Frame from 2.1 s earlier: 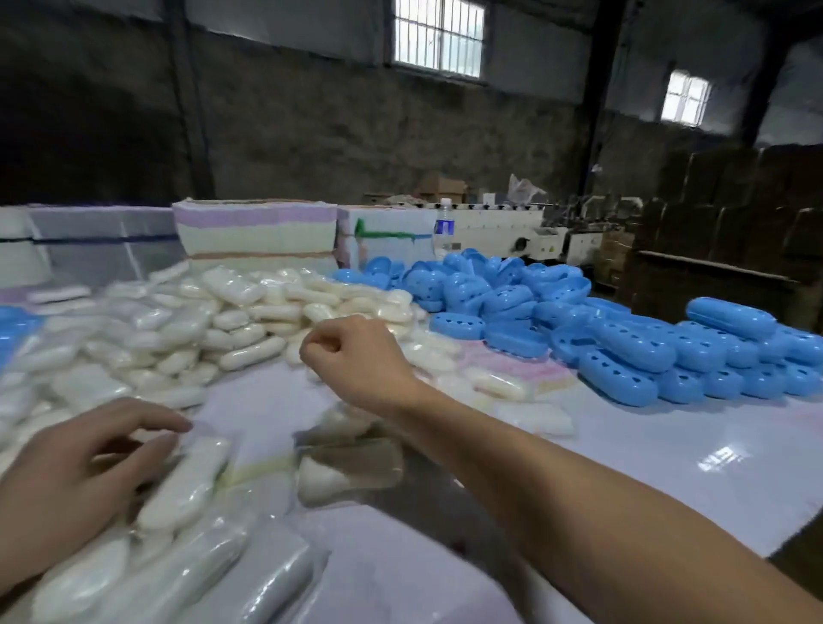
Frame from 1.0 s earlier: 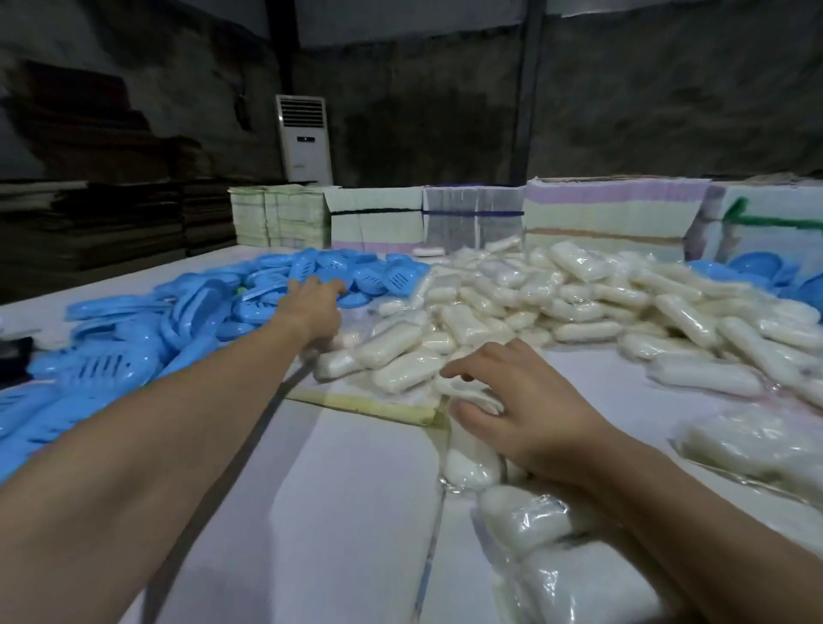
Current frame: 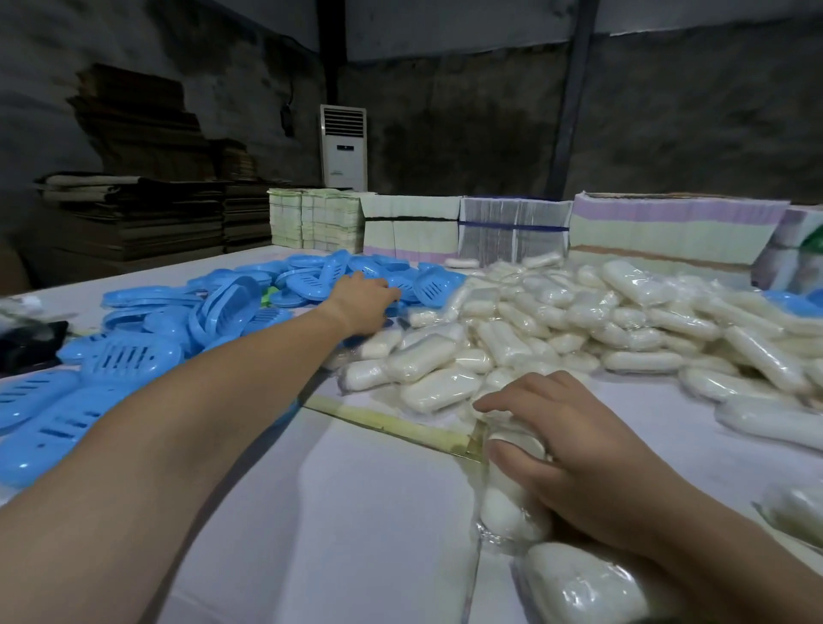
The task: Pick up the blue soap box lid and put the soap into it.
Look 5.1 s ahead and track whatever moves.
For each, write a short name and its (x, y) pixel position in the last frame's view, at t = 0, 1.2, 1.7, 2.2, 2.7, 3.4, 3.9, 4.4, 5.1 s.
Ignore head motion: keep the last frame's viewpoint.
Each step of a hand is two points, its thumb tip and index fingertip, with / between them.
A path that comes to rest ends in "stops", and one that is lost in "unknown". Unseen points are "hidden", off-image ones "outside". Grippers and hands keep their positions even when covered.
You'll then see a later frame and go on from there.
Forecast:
blue slotted soap box tray: (390, 309) (566, 354) (602, 426) (593, 429) (595, 431) (589, 422) (608, 456) (599, 453) (607, 444)
wrapped white soap bar: outside outside outside outside outside (748, 455) (688, 450) (643, 445) (662, 440)
left hand: (384, 312)/(389, 299) (544, 356)/(564, 302) (601, 476)/(612, 367) (581, 475)/(592, 377) (582, 479)/(592, 381) (578, 466)/(579, 370) (589, 490)/(595, 379) (579, 484)/(579, 390) (592, 489)/(601, 409)
right hand: (488, 446)/(465, 410) (601, 365)/(601, 334) (633, 387)/(617, 381) (798, 528)/(732, 454) (726, 451)/(710, 436) (698, 477)/(695, 411) (619, 458)/(606, 414) (646, 450)/(633, 415) (712, 389)/(699, 382)

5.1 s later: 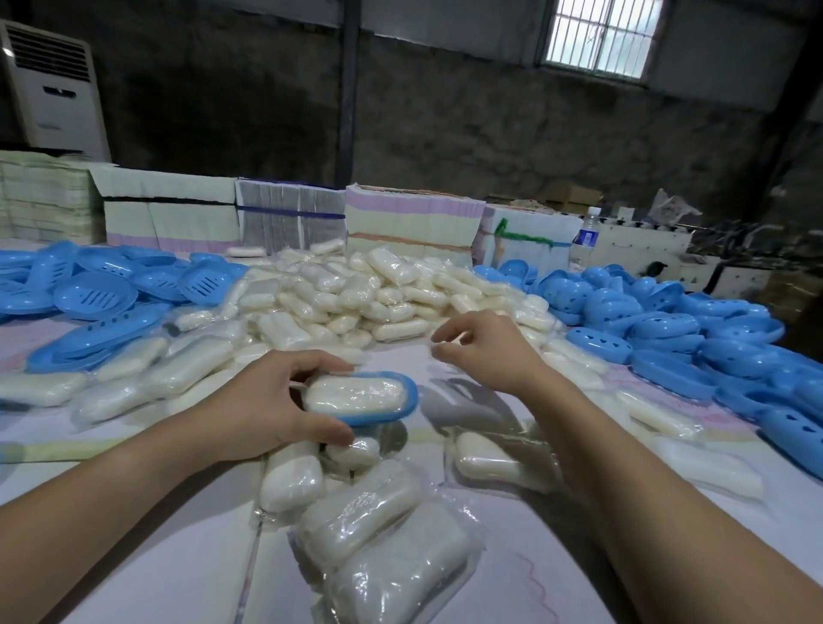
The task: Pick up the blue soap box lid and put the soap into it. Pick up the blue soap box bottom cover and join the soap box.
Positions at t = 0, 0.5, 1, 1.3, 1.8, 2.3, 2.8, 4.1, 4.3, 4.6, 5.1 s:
blue slotted soap box tray: (364, 403) (360, 403) (355, 402) (366, 401) (363, 400) (360, 406) (349, 364) (359, 372) (357, 367) (359, 373) (358, 375)
wrapped white soap bar: (354, 395) (399, 380) (398, 386) (393, 382) (356, 385) (304, 389) (271, 356) hidden hidden hidden hidden
blue soap box cover with heart holes: (671, 374) (674, 365) (600, 317) (468, 293) (343, 356) (342, 368) (317, 352) (328, 364) (316, 362) (317, 373) (311, 375)
left hand: (355, 442)/(360, 376) (332, 454)/(347, 366) (328, 459)/(342, 374) (349, 449)/(359, 365) (354, 431)/(352, 343) (357, 433)/(351, 335) (358, 388)/(332, 312) (350, 351)/(364, 328) stops
right hand: (434, 343)/(429, 340) (635, 369)/(646, 359) (590, 329)/(594, 331) (443, 298)/(447, 271) (379, 380)/(380, 325) (360, 402)/(363, 338) (359, 379)/(355, 317) (368, 367)/(360, 313) (362, 360)/(359, 308) (364, 372)/(358, 318) (364, 372)/(356, 325)

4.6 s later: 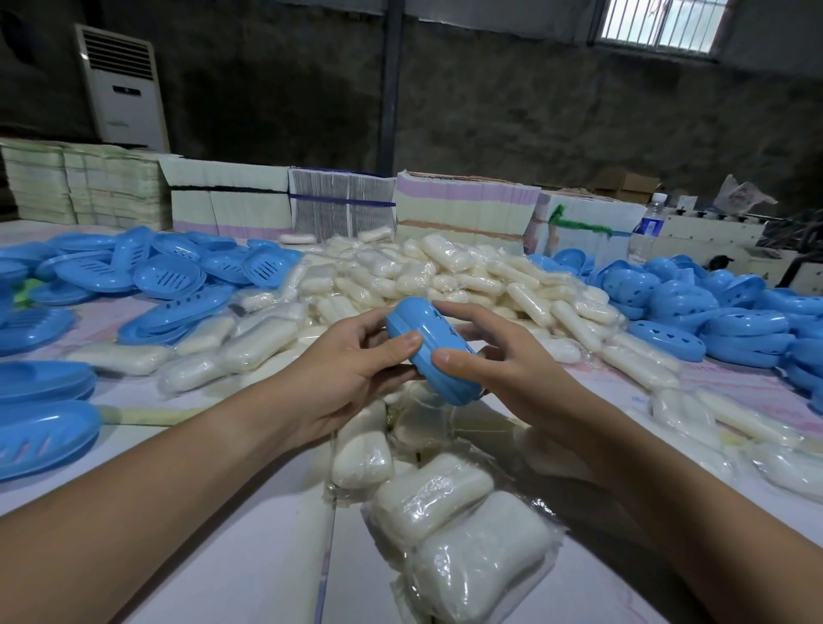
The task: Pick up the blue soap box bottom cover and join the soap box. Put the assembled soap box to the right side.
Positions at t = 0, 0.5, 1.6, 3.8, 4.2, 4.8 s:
blue slotted soap box tray: (427, 358) (426, 359) (437, 352) hidden hidden outside
blue soap box cover with heart holes: (437, 347) (436, 348) (438, 329) hidden hidden outside
left hand: (416, 338)/(428, 316) (413, 336)/(429, 317) (413, 366)/(410, 319) unknown
right hand: (435, 356)/(426, 302) (435, 356)/(424, 309) (445, 368)/(442, 312) unknown

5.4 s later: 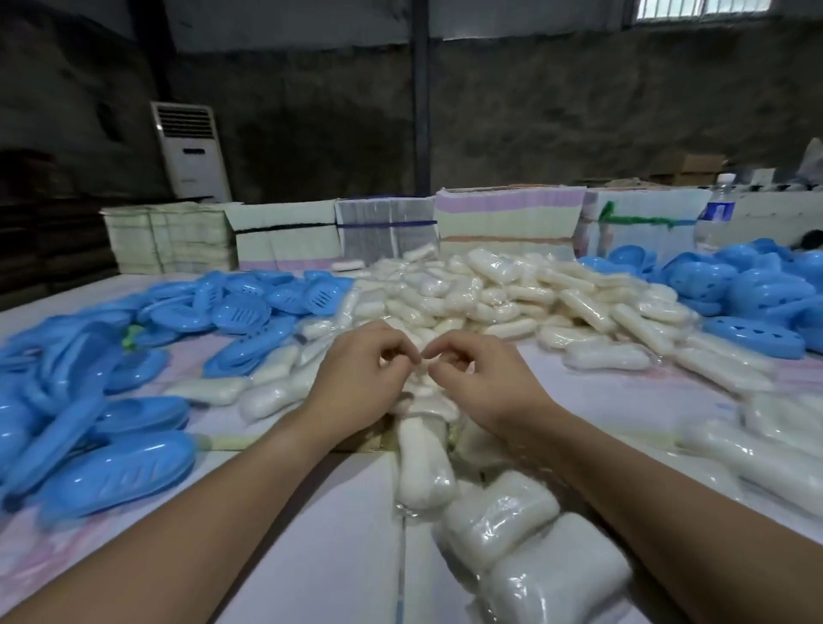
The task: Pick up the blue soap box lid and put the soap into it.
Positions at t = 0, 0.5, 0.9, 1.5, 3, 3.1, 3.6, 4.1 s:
blue slotted soap box tray: (257, 342) (295, 315) (316, 299) (392, 348) (424, 391) (426, 390) (432, 392) (432, 398)
wrapped white soap bar: hidden hidden hidden (450, 357) (465, 361) (465, 361) (467, 350) (437, 387)
left hand: (402, 359)/(422, 363) (285, 343)/(290, 310) (312, 329)/(315, 289) (416, 362)/(379, 302) (431, 420)/(415, 365) (431, 419)/(412, 355) (435, 423)/(411, 336) (430, 420)/(414, 352)
right hand: (432, 366)/(420, 362) (419, 383)/(402, 374) (419, 385)/(404, 378) (478, 349)/(465, 339) (470, 377)/(465, 354) (472, 383)/(469, 352) (486, 367)/(466, 341) (478, 376)/(459, 350)

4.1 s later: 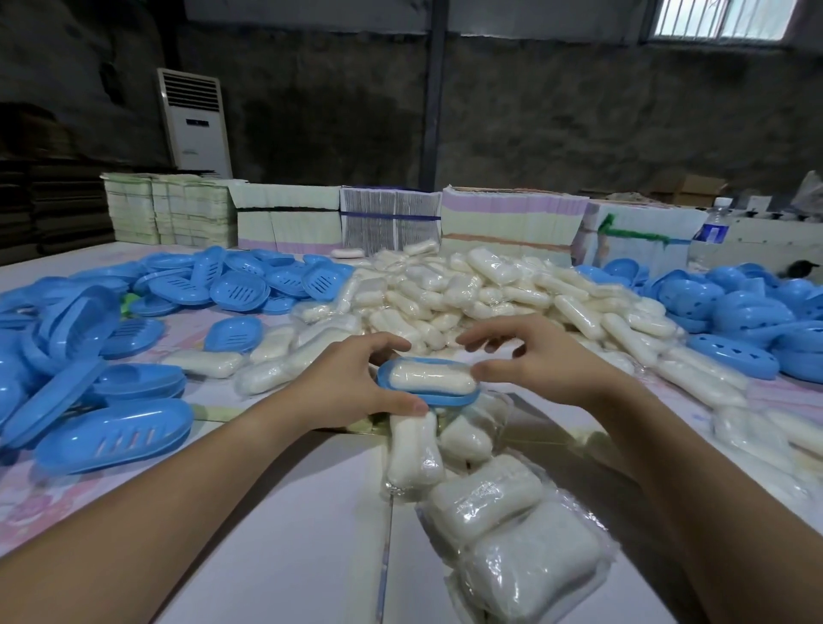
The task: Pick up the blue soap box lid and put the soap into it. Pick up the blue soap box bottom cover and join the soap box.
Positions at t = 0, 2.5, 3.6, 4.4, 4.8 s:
blue slotted soap box tray: (428, 386) (414, 387) (432, 386) (433, 386) (429, 361)
wrapped white soap bar: (431, 377) (410, 381) (399, 379) hidden hidden
blue soap box cover with heart holes: (732, 355) (749, 346) (439, 369) (428, 365) (432, 345)
left hand: (422, 407)/(411, 342) (406, 416)/(402, 348) (435, 409)/(422, 341) (435, 401)/(420, 331) (445, 360)/(419, 314)
right hand: (472, 370)/(456, 344) (707, 330)/(736, 320) (445, 392)/(437, 338) (439, 384)/(423, 336) (444, 365)/(434, 319)

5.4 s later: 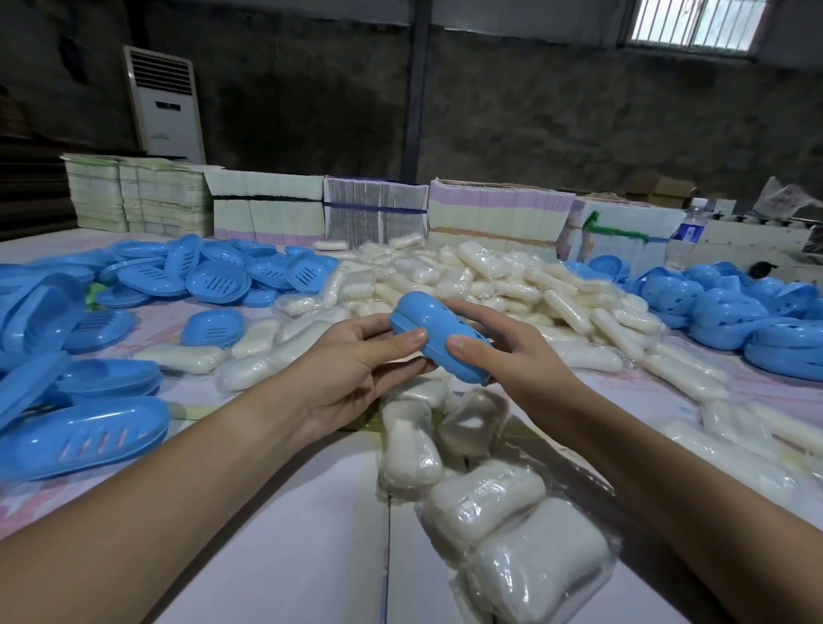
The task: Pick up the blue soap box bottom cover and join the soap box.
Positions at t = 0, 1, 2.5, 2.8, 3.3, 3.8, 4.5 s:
blue slotted soap box tray: (436, 346) (439, 344) (441, 342) (442, 344) (445, 345) (447, 351) (454, 344)
left hand: (420, 337)/(430, 327) (423, 332)/(438, 331) (427, 316)/(446, 324) (431, 322)/(448, 332) (421, 307)/(444, 325) (406, 304)/(434, 326) (440, 360)/(439, 300)
right hand: (445, 341)/(436, 303) (449, 334)/(438, 302) (443, 329)/(437, 290) (446, 332)/(434, 296) (448, 325)/(438, 292) (441, 333)/(430, 299) (455, 365)/(467, 303)

